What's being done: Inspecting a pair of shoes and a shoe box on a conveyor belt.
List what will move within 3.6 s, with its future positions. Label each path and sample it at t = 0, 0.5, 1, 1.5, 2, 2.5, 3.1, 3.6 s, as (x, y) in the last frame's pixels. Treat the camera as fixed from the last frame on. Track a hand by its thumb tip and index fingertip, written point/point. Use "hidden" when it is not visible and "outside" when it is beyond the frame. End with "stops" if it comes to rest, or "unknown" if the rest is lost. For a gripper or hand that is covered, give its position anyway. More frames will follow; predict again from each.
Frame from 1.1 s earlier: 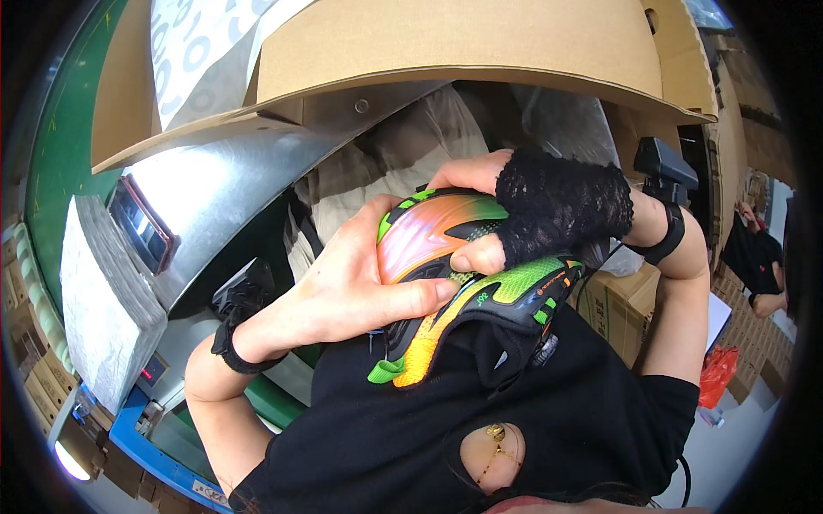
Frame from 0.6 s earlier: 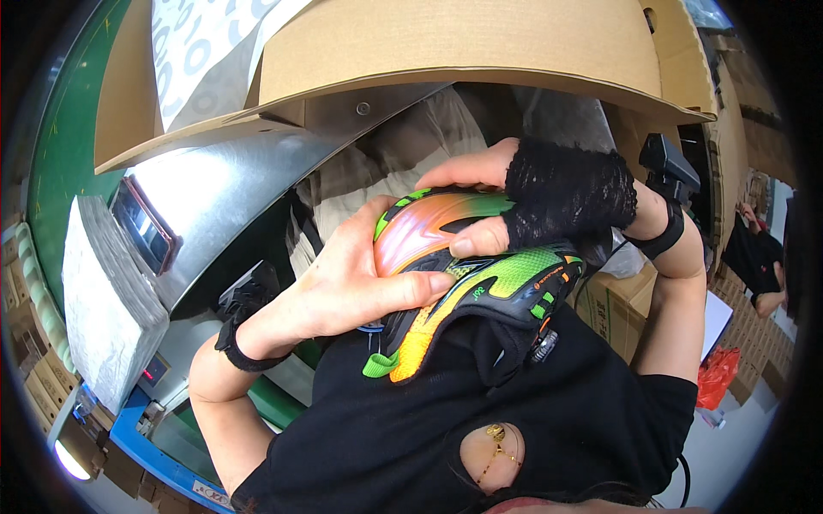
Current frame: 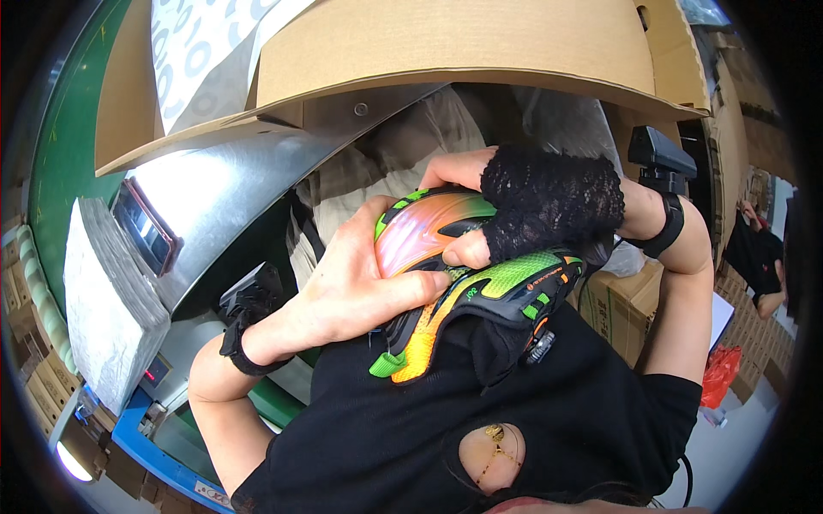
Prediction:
black, green and orange sneaker: (476, 272) (479, 253) (478, 184) (583, 161) (654, 165) (646, 165) (624, 161) (614, 158)
left hand: (442, 281)/(410, 216) (432, 256)/(419, 217) (399, 197)/(413, 174) (561, 213)/(509, 151) (606, 238)/(586, 151) (607, 224)/(567, 165) (604, 222)/(565, 172) (598, 215)/(563, 173)
right hand: (458, 265)/(431, 198) (438, 229)/(427, 204) (583, 102)/(553, 74) (650, 227)/(635, 135) (666, 205)/(687, 143) (677, 196)/(686, 128) (641, 174)/(657, 120) (629, 164)/(646, 112)

